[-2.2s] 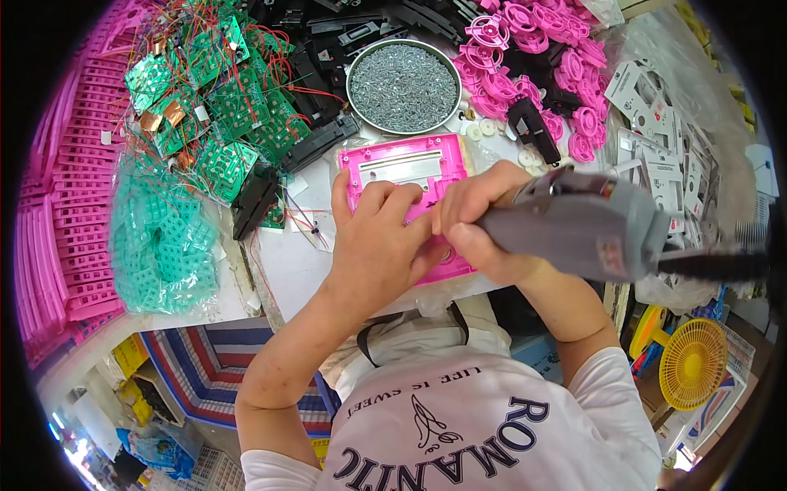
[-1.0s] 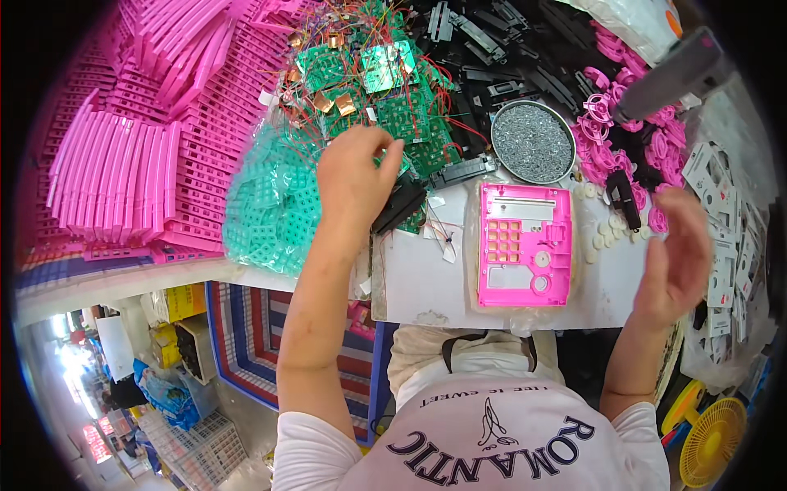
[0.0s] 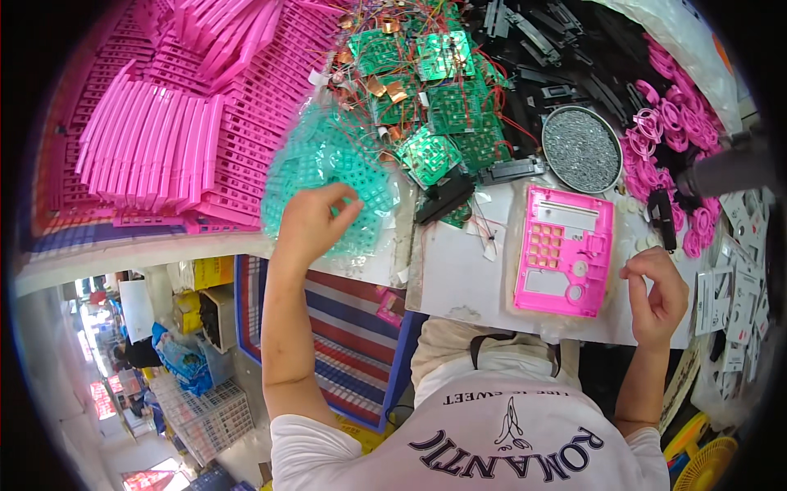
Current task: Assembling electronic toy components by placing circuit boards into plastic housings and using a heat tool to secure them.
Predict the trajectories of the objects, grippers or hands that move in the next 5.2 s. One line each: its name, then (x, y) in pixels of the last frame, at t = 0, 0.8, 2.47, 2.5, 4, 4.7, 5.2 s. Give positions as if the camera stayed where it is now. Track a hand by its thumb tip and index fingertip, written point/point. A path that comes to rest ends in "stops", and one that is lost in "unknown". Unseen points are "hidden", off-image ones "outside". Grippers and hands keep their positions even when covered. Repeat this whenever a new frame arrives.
teal rubber keypad: hidden (466, 269) hidden hidden (551, 253) stops
left hand: (350, 200)/(346, 194) (447, 289)/(452, 289) (382, 280)/(367, 254) (370, 283)/(353, 258) (302, 309)/(280, 287) (515, 299)/(520, 260) (531, 279)/(553, 224)
right hand: (631, 277)/(631, 266) (534, 306)/(533, 269) (517, 319)/(529, 241) (519, 315)/(532, 238) (578, 272)/(593, 201) (697, 420)/(698, 372) (676, 415)/(667, 373)

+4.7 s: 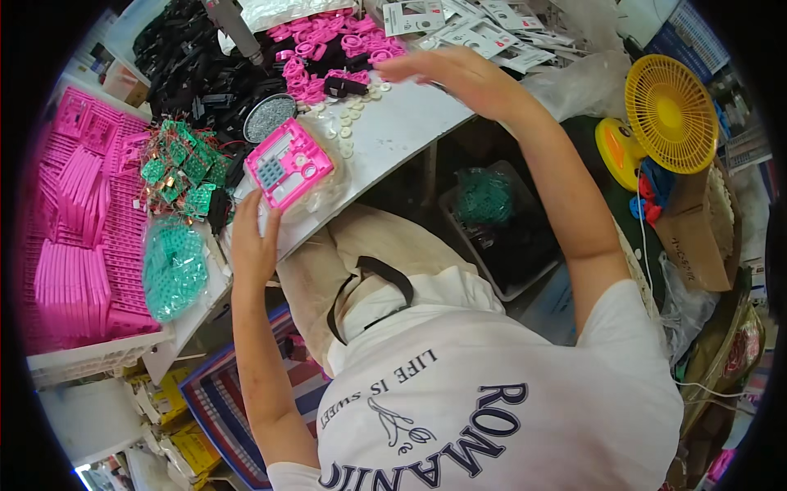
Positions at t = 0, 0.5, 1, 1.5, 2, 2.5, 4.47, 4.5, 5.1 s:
clear plastic storage bin: (553, 313) (553, 313) (553, 313) (553, 313) (553, 313) (581, 340) (576, 344) (575, 345) (573, 329)
left hand: (275, 212)/(259, 190) (300, 204)/(280, 163) (285, 219)/(276, 176) (266, 220)/(258, 179) (275, 206)/(267, 168) (273, 194)/(271, 157) (290, 167)/(294, 130) (291, 167)/(295, 130) (285, 162)/(285, 126)
right hand: (415, 62)/(382, 69) (457, 104)/(428, 116) (334, 203)/(340, 210) (303, 213)/(306, 219) (472, 240)/(476, 233) (574, 341)/(579, 344) (569, 328)/(576, 327) (570, 331)/(576, 330) (529, 305)/(549, 299)

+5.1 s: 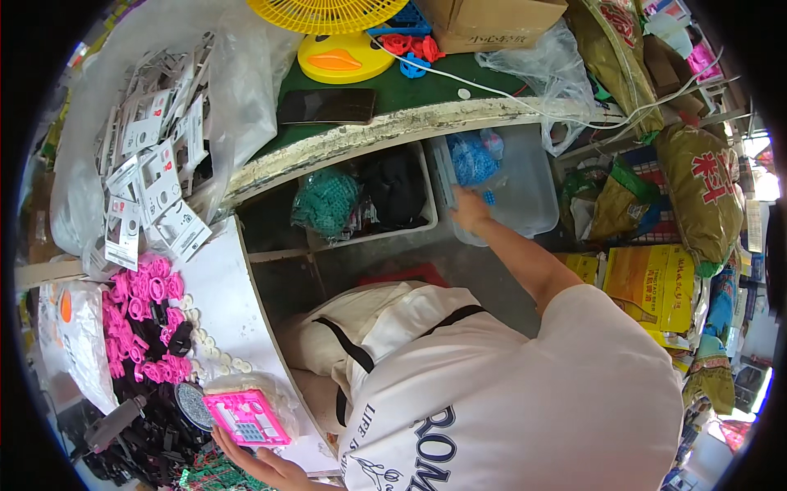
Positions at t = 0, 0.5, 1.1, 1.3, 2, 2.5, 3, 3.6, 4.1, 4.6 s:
clear plastic storage bin: (497, 182) (466, 177) stops
left hand: (253, 446)/(218, 429) (274, 449)/(243, 446) (286, 424)/(252, 428) (288, 423)/(253, 425) (340, 445)/(335, 446) (446, 397)/(445, 394) (476, 350)/(466, 341) (471, 361)/(462, 356) (433, 454)/(420, 455) (373, 428)/(380, 431)
right hand: (451, 210)/(455, 186) (360, 295)/(352, 288) (280, 413)/(245, 416) (282, 416)/(247, 415) (240, 367)/(235, 369) (255, 396)/(257, 398) (299, 440)/(299, 442) (298, 383)/(298, 384) (291, 371)/(291, 372) (355, 340)/(361, 327)

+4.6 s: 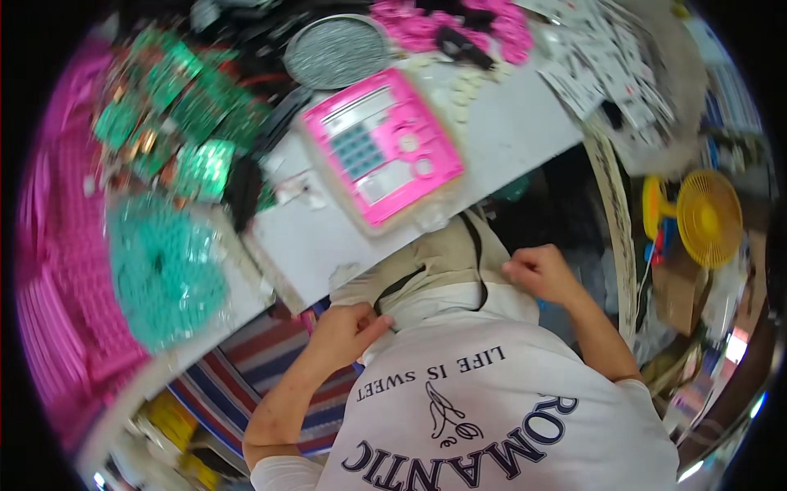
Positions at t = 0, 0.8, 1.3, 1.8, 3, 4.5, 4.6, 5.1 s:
clear plastic storage bin: (578, 288) (578, 288) (539, 318) (545, 316) (539, 318) hidden hidden hidden
left hand: (386, 322)/(373, 328) (492, 283)/(486, 246) (617, 281)/(601, 253) (610, 311)/(595, 276) (576, 289)/(563, 263) (376, 241)/(351, 185) (374, 238)/(352, 182) (338, 68)/(335, 58)
right hand: (504, 271)/(511, 271) (535, 276)/(518, 285) (504, 329)/(488, 336) (504, 330)/(493, 342) (519, 354)/(512, 357) (489, 131)/(488, 121) (506, 79)/(507, 64) outside

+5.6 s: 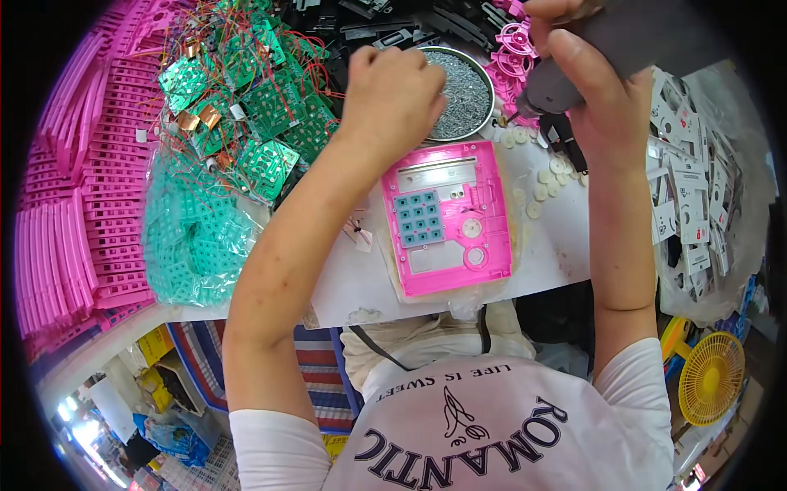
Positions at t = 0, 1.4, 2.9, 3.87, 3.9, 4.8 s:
gray electric screwdriver: (627, 47) outside stops
brown-backed circuit board with wires: hidden (180, 127) (88, 257) (311, 279) (315, 281) (345, 297)
left hand: (438, 91)/(433, 82) (165, 157)/(174, 146) (47, 246)/(71, 241) (303, 308)/(324, 273) (307, 310)/(331, 275) (333, 315)/(354, 268)
right hand: (561, 47)/(547, 6) (576, 224)/(576, 216) (424, 241)/(413, 232) (402, 325)/(398, 315) (402, 326)/(399, 316) (409, 294)/(400, 292)

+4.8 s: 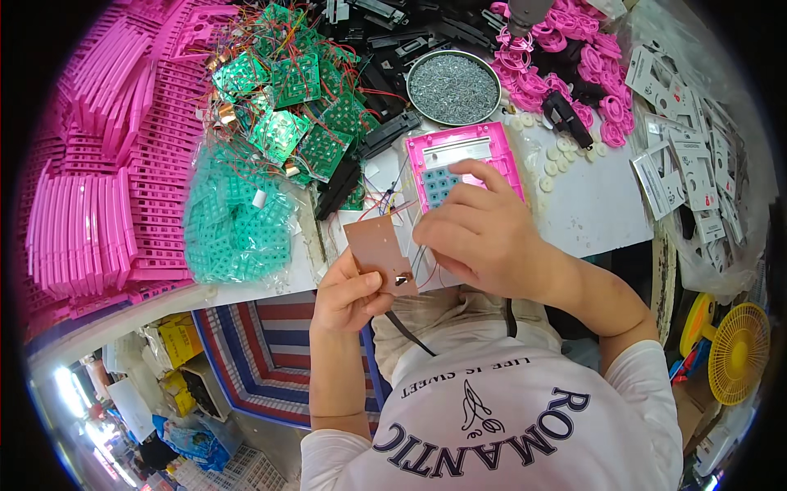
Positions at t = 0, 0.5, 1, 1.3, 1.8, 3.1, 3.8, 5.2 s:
brown-backed circuit board with wires: (379, 254) (336, 248) (342, 255) (329, 249) (341, 233) (431, 251) (406, 247) (502, 325)
left hand: (367, 275)/(386, 236) (330, 272)/(352, 222) (332, 282)/(351, 230) (323, 273)/(324, 229) (333, 252)/(342, 215) (406, 274)/(426, 236) (391, 272)/(387, 217) (473, 325)/(477, 320)
right hand: (436, 247)/(428, 239) (403, 228)/(407, 216) (390, 220)/(399, 210) (419, 201)/(428, 189) (417, 204)/(412, 188) (470, 259)/(459, 254) (468, 284)/(466, 272) (543, 310)/(535, 308)

